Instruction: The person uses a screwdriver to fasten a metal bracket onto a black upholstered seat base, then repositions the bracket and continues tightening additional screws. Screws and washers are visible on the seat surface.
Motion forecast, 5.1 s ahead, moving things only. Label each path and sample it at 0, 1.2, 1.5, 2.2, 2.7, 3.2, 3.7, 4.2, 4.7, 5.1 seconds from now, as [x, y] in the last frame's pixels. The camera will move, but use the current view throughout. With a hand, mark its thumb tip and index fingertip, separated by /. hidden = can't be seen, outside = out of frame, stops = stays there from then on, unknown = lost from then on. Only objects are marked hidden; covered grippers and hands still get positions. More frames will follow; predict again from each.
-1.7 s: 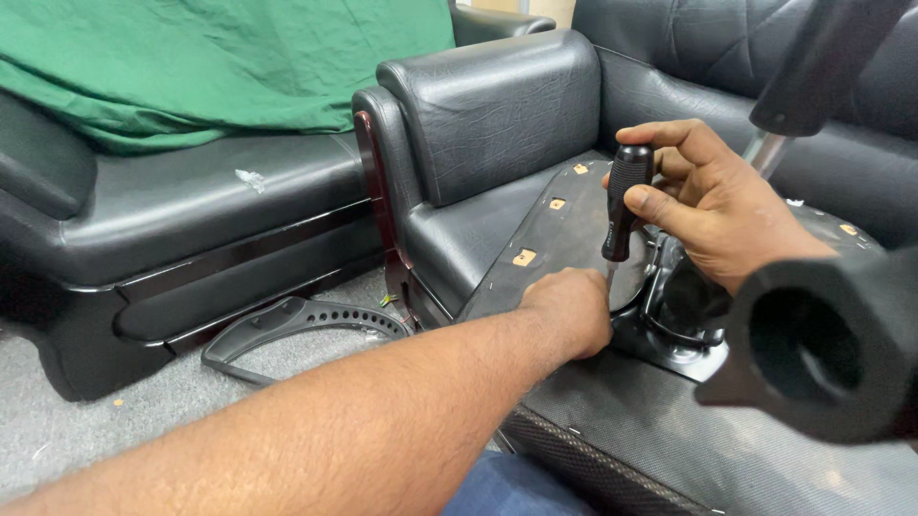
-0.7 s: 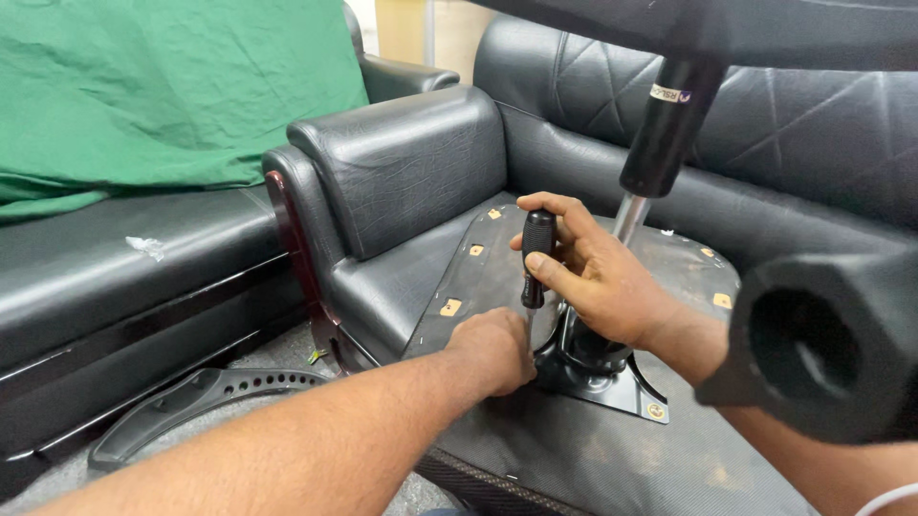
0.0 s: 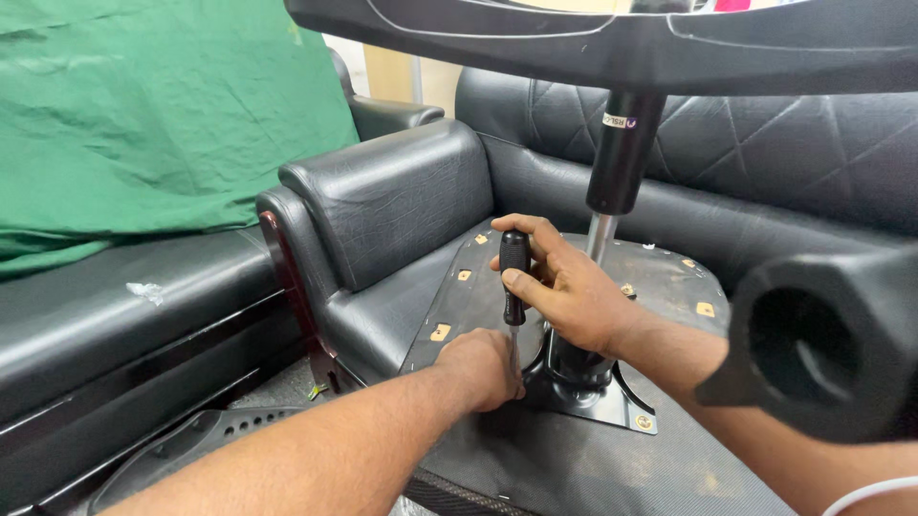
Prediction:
black-handled screwdriver: [515, 287] [516, 287] [518, 284] [523, 286] [520, 283] [519, 279] [520, 276] [575, 229] [595, 235] [591, 253]
office chair seat with bracket and wheeled base: [581, 380] [581, 380] [581, 380] [581, 380] [581, 380] [581, 380] [581, 380] [590, 312] [594, 303] [598, 323]
left hand: [519, 395]/[506, 378] [528, 388]/[514, 372] [534, 388]/[516, 376] [530, 387]/[516, 379] [530, 384]/[517, 374] [535, 383]/[520, 371] [533, 385]/[521, 367] [551, 341]/[553, 329] [556, 355]/[553, 347] [547, 377]/[544, 363]
right hand: [507, 281]/[495, 226] [522, 269]/[499, 225] [523, 267]/[501, 224] [526, 262]/[515, 226] [522, 262]/[513, 226] [519, 259]/[507, 218] [529, 264]/[513, 216] [562, 207]/[580, 198] [570, 232]/[594, 215] [563, 249]/[604, 234]

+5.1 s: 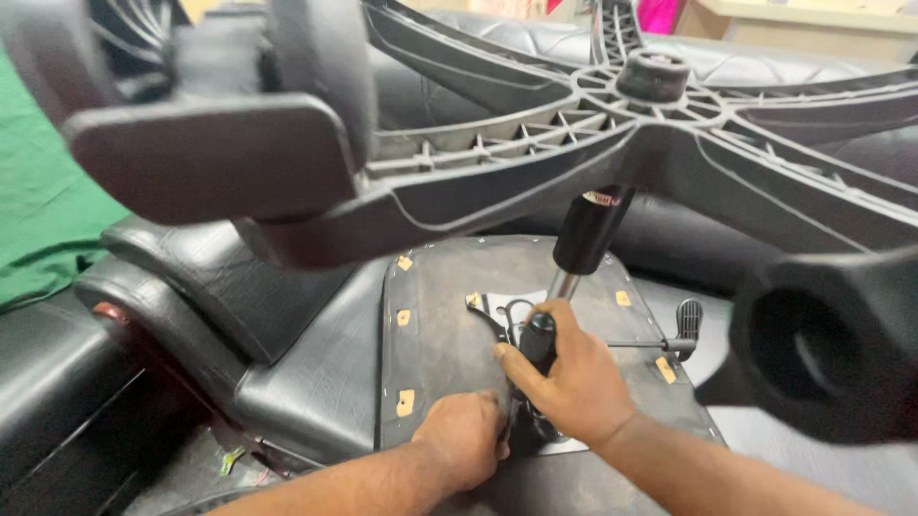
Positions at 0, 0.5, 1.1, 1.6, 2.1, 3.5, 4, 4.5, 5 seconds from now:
black-handled screwdriver: [534, 351] [546, 354] [569, 400] [594, 452] [673, 497] outside [614, 514] [590, 492] [612, 499]
office chair seat with bracket and wheeled base: [531, 380] [516, 386] [516, 443] [503, 418] [575, 479] outside outside stops
left hand: [501, 454]/[493, 437] [502, 455]/[490, 439] outside/[518, 486] outside/[568, 457] [514, 490]/[484, 392] outside outside outside outside
right hand: [507, 353]/[539, 326] [515, 367]/[546, 352] [505, 411]/[535, 381] [557, 468]/[577, 440] [627, 500]/[654, 475] outside [577, 511]/[598, 476] [548, 500]/[571, 466] [571, 506]/[593, 484]

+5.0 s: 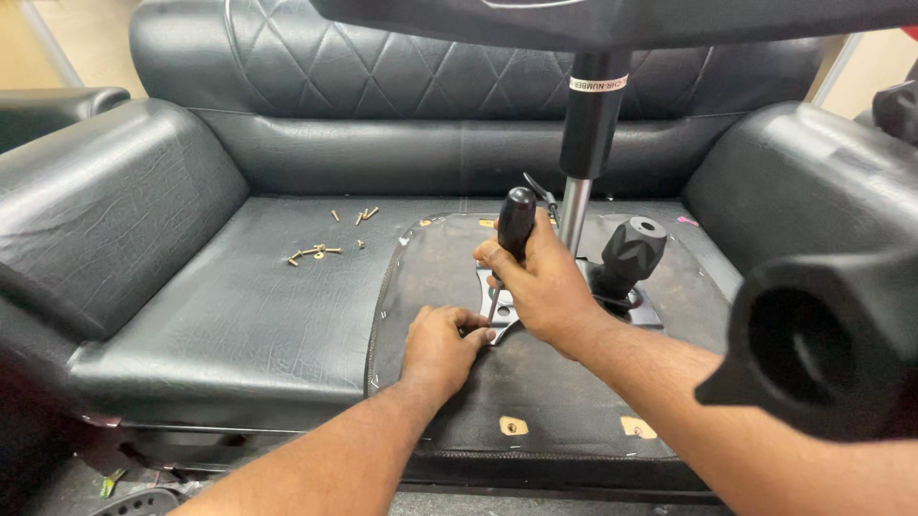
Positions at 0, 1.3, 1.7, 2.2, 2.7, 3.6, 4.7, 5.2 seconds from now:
black-handled screwdriver: [512, 236] [486, 245] [480, 246] [469, 245] [471, 246] [483, 241] stops
left hand: [491, 335]/[483, 328] [495, 333]/[482, 330] [492, 329]/[481, 323] [493, 330]/[481, 322] [500, 324]/[484, 316] [500, 323]/[489, 324] [506, 328]/[488, 330] [508, 328]/[489, 330]
right hand: [484, 249]/[499, 236] [466, 203]/[475, 170] [458, 219]/[459, 189] [449, 214]/[444, 189] [455, 205]/[446, 183] [464, 205]/[474, 175] [481, 212]/[477, 177] [471, 209]/[468, 179]

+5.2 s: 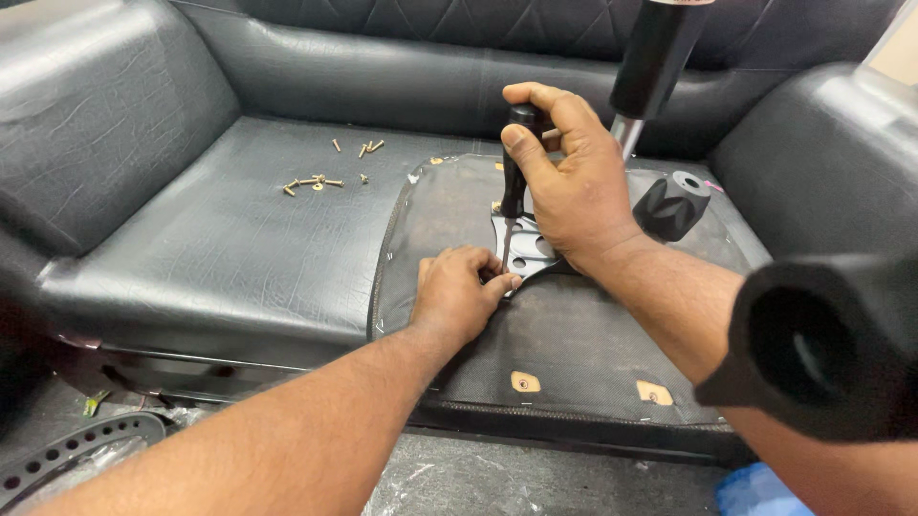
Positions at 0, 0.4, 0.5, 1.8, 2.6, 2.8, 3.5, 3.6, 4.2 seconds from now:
black-handled screwdriver: [516, 175] [528, 175] [519, 178] [506, 189] [517, 189] [504, 188] [473, 194] [478, 190] [502, 181]
right hand: [504, 137]/[505, 100] [512, 127]/[520, 98] [509, 131]/[521, 94] [533, 66]/[505, 127] [539, 64]/[520, 114] [503, 78]/[500, 122] [462, 86]/[465, 132] [464, 86]/[477, 123] [510, 85]/[487, 123]

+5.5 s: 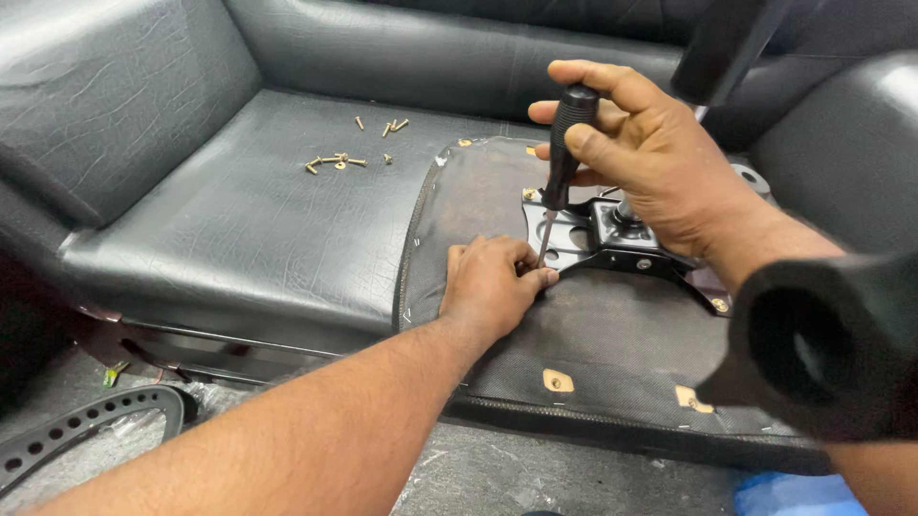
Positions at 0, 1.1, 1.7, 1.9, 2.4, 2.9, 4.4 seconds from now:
black-handled screwdriver: [564, 161] [560, 166] [555, 175] [566, 160] [588, 159] [555, 163] [554, 164]
right hand: [570, 135]/[556, 76] [563, 143]/[554, 63] [547, 147]/[539, 63] [543, 149]/[569, 85] [580, 125]/[595, 60] [576, 131]/[559, 77] [546, 145]/[541, 65]

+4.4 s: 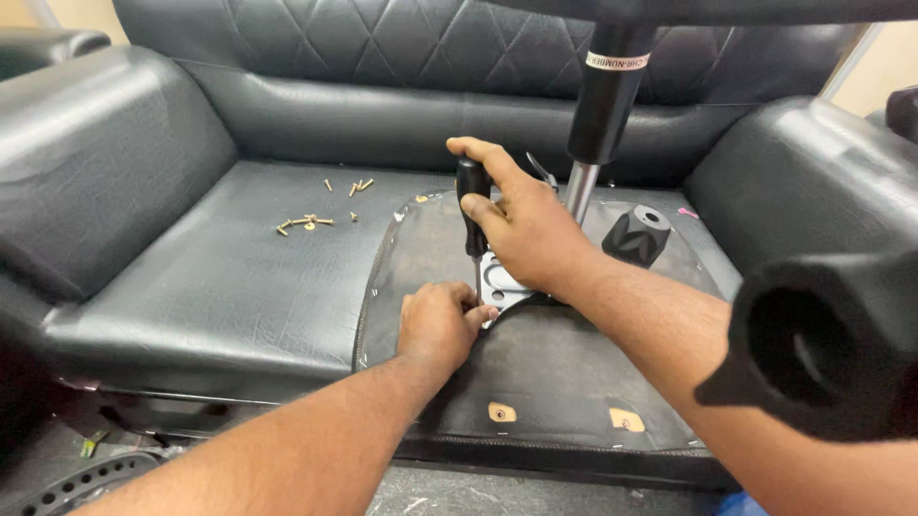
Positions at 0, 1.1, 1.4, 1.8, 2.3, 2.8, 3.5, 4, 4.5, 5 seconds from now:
right hand: [466, 203]/[455, 141] [450, 208]/[449, 150] [447, 206]/[448, 146] [460, 195]/[443, 149] [451, 202]/[432, 143] [461, 207]/[470, 151] [469, 200]/[458, 130] [463, 207]/[460, 143] [467, 204]/[490, 132] [465, 211]/[479, 150]

